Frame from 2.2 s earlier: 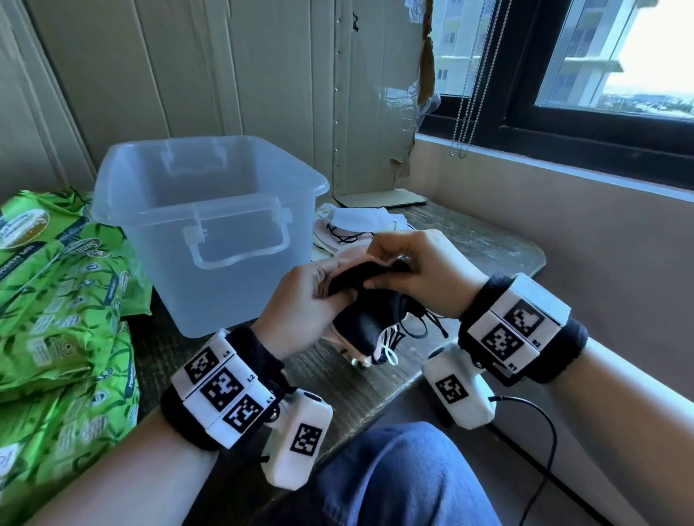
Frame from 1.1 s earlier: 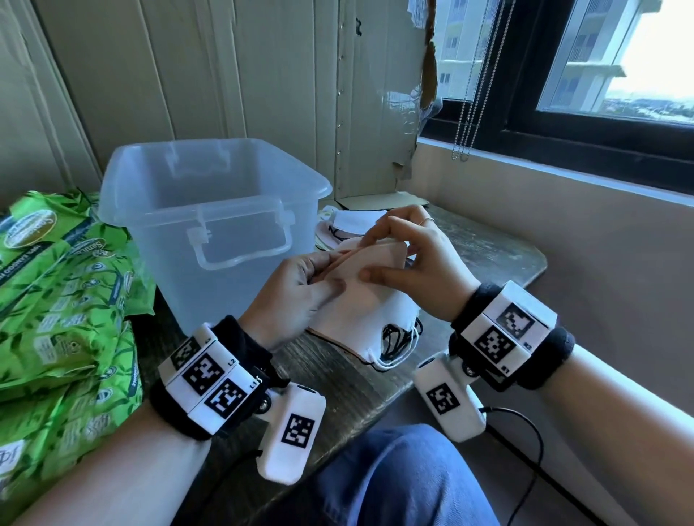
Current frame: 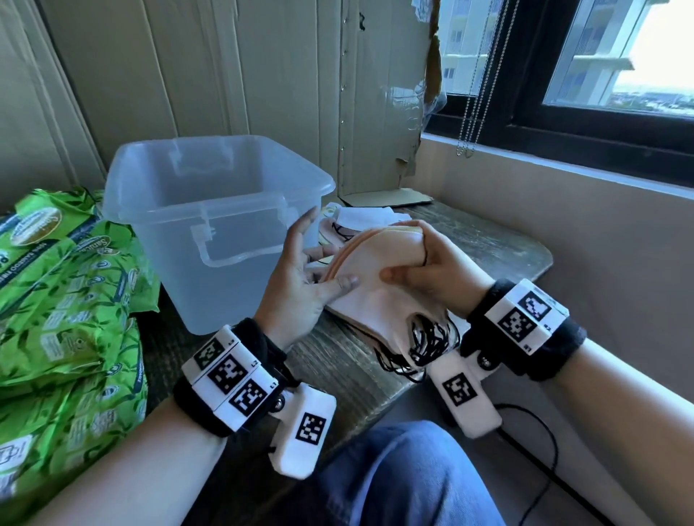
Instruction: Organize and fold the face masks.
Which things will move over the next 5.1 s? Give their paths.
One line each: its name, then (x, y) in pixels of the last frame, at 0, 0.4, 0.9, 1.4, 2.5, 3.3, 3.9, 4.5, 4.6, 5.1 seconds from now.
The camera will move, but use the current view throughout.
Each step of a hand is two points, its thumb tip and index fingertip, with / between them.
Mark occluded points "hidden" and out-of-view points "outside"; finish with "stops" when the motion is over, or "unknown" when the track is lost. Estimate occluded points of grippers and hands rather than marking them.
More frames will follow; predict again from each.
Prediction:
stack of fabric face masks: (385, 291) (381, 313) (369, 282) (362, 305) (354, 302) (354, 299) (355, 293) (357, 307) (362, 313) (369, 311)
pale pink face mask: hidden hidden hidden hidden hidden (385, 223) (370, 273) (378, 274) (390, 278) (447, 261)
light pink face mask: hidden hidden hidden hidden hidden hidden (353, 215) (368, 228) (373, 232) (374, 246)
cream face mask: hidden hidden hidden hidden hidden (350, 204) (328, 217) (335, 231) (341, 236) (337, 243)
left hand: (359, 276)/(321, 206) (361, 298)/(373, 283) (341, 279)/(351, 264) (337, 291)/(351, 275) (333, 286)/(345, 271) (337, 285)/(346, 267) (342, 224)/(361, 242) (341, 269)/(335, 224) (346, 275)/(340, 217) (355, 281)/(370, 271)
right hand: (379, 276)/(386, 233) (367, 305)/(364, 263) (411, 304)/(391, 268) (391, 276)/(371, 241) (370, 263)/(365, 237) (361, 195)/(369, 189) (336, 261)/(357, 263) (358, 291)/(354, 270) (366, 295)/(364, 278) (434, 277)/(423, 260)

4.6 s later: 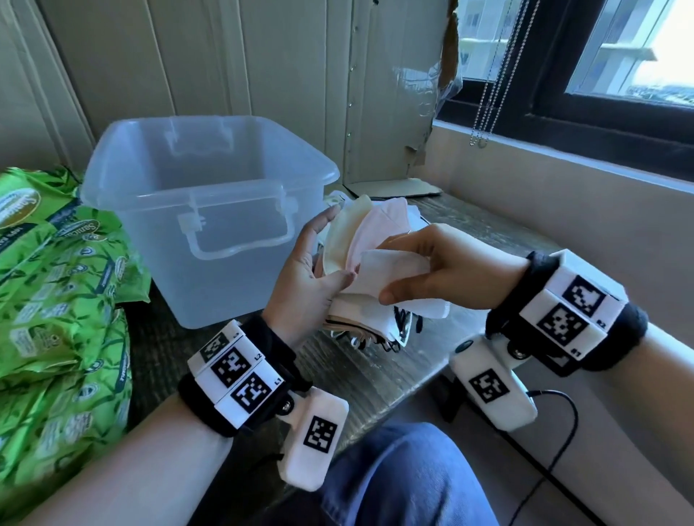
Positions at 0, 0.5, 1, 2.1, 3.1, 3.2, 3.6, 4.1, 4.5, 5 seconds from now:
stack of fabric face masks: (363, 314) (370, 312) (381, 326) (424, 309) (415, 324) (418, 320) (420, 304) (417, 300) (408, 291) (402, 275)
pale pink face mask: (396, 280) (461, 265) (447, 288) (445, 272) (454, 256) (467, 234) (432, 267) (423, 268) (416, 266) (403, 266)
light pink face mask: (378, 228) (379, 243) (402, 258) (462, 201) (476, 201) (509, 178) hidden hidden hidden hidden
cream face mask: (344, 231) (339, 237) (361, 240) (410, 212) (400, 241) (400, 252) (410, 205) hidden hidden hidden
left hand: (347, 272)/(343, 209) (357, 279)/(373, 269) (396, 288)/(393, 268) (425, 270)/(424, 262) (426, 272)/(426, 245) (423, 265)/(420, 238) (437, 273)/(433, 259) (419, 280)/(404, 183) (412, 272)/(412, 258) (410, 245)/(409, 242)
right hand: (368, 298)/(366, 278) (445, 282)/(433, 263) (444, 271)/(458, 219) (461, 242)/(486, 215) (455, 234)/(458, 217) (476, 214)/(480, 195) (423, 249)/(444, 164) (416, 239)/(446, 214) (421, 252)/(436, 240) (421, 249)/(452, 180)

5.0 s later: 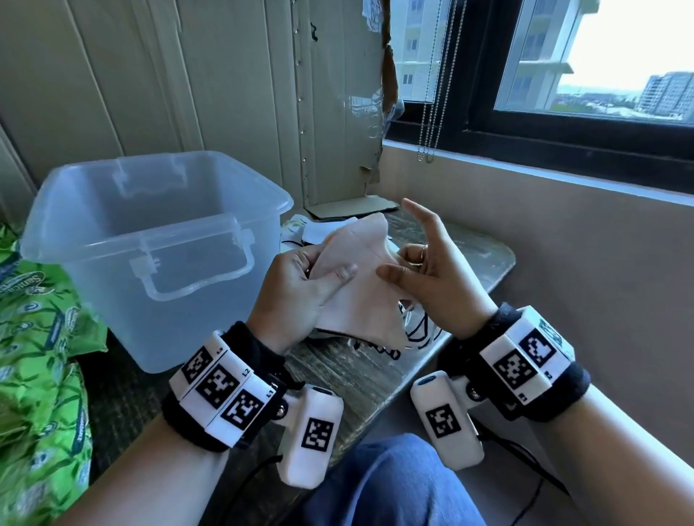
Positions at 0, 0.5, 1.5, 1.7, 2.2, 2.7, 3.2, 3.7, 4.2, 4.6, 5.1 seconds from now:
stack of fabric face masks: (361, 293) (349, 274) (357, 301) (360, 301) (381, 251) (376, 276) (359, 282) (340, 298) (334, 300) stops
pale pink face mask: (361, 284) (347, 274) (357, 298) (360, 299) (381, 248) (373, 271) (353, 271) (340, 288) (333, 288) (328, 287) (327, 287)
left hand: (364, 264)/(363, 261) (330, 247)/(335, 249) (347, 266)/(351, 266) (351, 277)/(355, 264) (338, 247)/(318, 204) (363, 276)/(315, 192) (327, 285)/(337, 246) (316, 283)/(335, 271) (308, 284)/(326, 272) (305, 279)/(321, 266) (314, 278)/(327, 268)
right hand: (376, 266)/(396, 200) (396, 294)/(385, 272) (361, 259)/(374, 255) (374, 252)/(382, 258) (390, 232)/(386, 218) (375, 279)/(369, 253) (381, 248)/(382, 240) (368, 298)/(354, 250) (366, 277)/(363, 275) (372, 281)/(363, 269) (365, 217)/(374, 216)

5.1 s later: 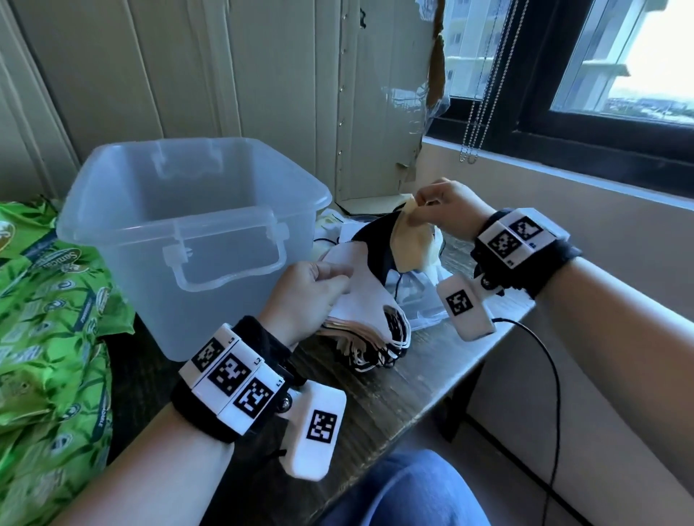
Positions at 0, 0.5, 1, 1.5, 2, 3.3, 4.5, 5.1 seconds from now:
stack of fabric face masks: (360, 306) (367, 322) (366, 324) (362, 323) (360, 325) (341, 314) (353, 301) (352, 296)
pale yellow face mask: (414, 241) (365, 304) (360, 307) (360, 314) (360, 311) (409, 297) (360, 276) (354, 276)
black face mask: (377, 241) (358, 231) (363, 232) (365, 234) (363, 236) (351, 232) (343, 217) (342, 216)
left hand: (347, 280)/(361, 271) (387, 267)/(376, 263) (368, 276)/(362, 235) (375, 277)/(352, 256) (367, 278)/(367, 264) (347, 278)/(356, 256) (340, 263)/(347, 254) (350, 254)/(342, 238)
right hand: (404, 218)/(414, 218) (369, 262)/(355, 266) (365, 288)/(365, 249) (363, 286)/(367, 272) (369, 270)/(375, 268) (412, 257)/(414, 255) (391, 272)/(403, 280) (454, 226)/(466, 244)

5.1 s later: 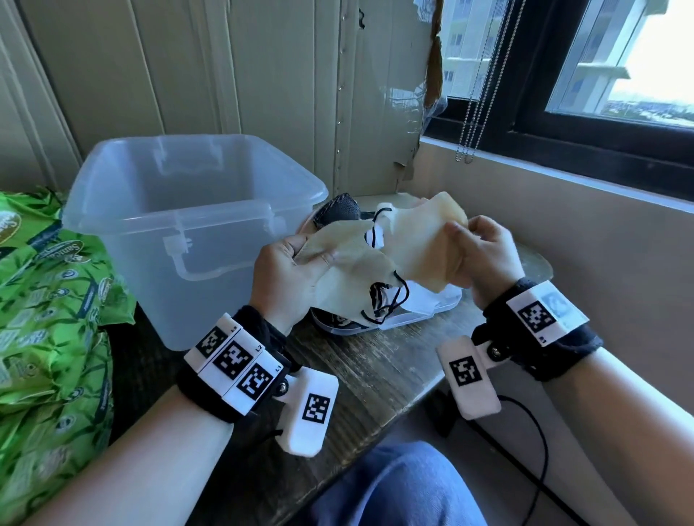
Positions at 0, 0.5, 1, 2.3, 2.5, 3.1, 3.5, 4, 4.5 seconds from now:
stack of fabric face masks: (347, 287) (356, 300) (362, 307) (367, 311) (369, 317) (376, 318) (370, 305) (369, 298) (353, 284)
pale yellow face mask: (349, 269) (356, 282) (365, 323) (364, 311) (367, 316) (354, 335) (349, 330) (351, 324) hidden
peach face mask: (423, 241) (390, 246) (362, 264) (370, 257) (377, 259) (383, 285) (375, 283) (375, 282) (382, 273)
black face mask: (337, 210) (350, 218) hidden hidden hidden hidden hidden (371, 226) (358, 216)
left hand: (345, 247)/(338, 232) (350, 259)/(367, 251) (359, 248)/(371, 248) (360, 258)/(361, 263) (359, 266)/(364, 270) (379, 277)/(373, 264) (372, 273)/(350, 231) (375, 273)/(363, 229) (355, 252)/(379, 259)
right hand: (447, 222)/(458, 239) (381, 221)/(390, 240) (364, 254)/(372, 215) (374, 242)/(367, 237) (375, 234)/(390, 231) (366, 253)/(361, 204) (368, 250)/(370, 231) (368, 262)/(389, 261) (372, 253)/(389, 230)

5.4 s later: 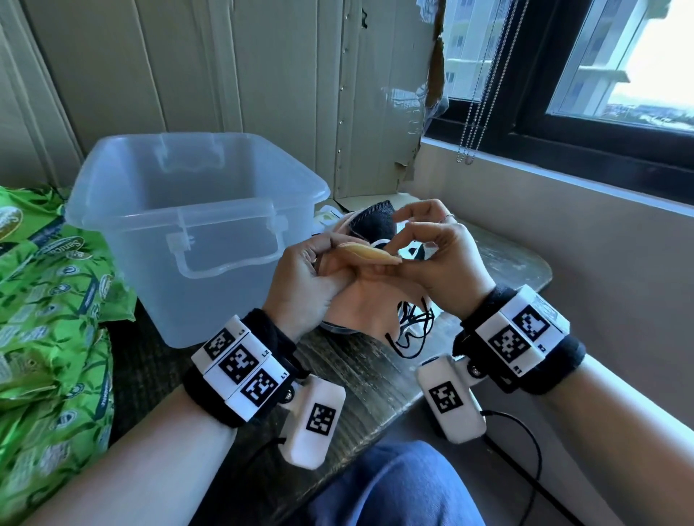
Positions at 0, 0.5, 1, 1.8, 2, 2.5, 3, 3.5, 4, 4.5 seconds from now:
stack of fabric face masks: (371, 295) (378, 312) (367, 299) (373, 304) (375, 281) (377, 282) (376, 281) (384, 286) (370, 274) (364, 253)
peach face mask: (371, 298) (380, 305) (367, 285) (362, 328) (348, 319) hidden hidden hidden hidden hidden
black face mask: (374, 222) (391, 238) (458, 229) (374, 274) (383, 272) (378, 280) (373, 287) (386, 279) (370, 266) (358, 249)
left hand: (366, 269)/(367, 243) (373, 272)/(376, 265) (354, 274)/(359, 236) (372, 270)/(372, 269) (373, 258)/(375, 253) (370, 266)/(369, 212) (365, 268)/(377, 233) (368, 269)/(381, 222) (365, 259)/(377, 234) (348, 250)/(347, 226)
right hand: (368, 269)/(384, 258) (400, 234)/(407, 229) (477, 190)/(494, 188) (381, 250)/(397, 240) (388, 249)/(399, 228) (375, 243)/(399, 215) (369, 265)/(390, 255) (390, 256)/(414, 218) (372, 277)/(400, 224) (400, 307)/(391, 292)

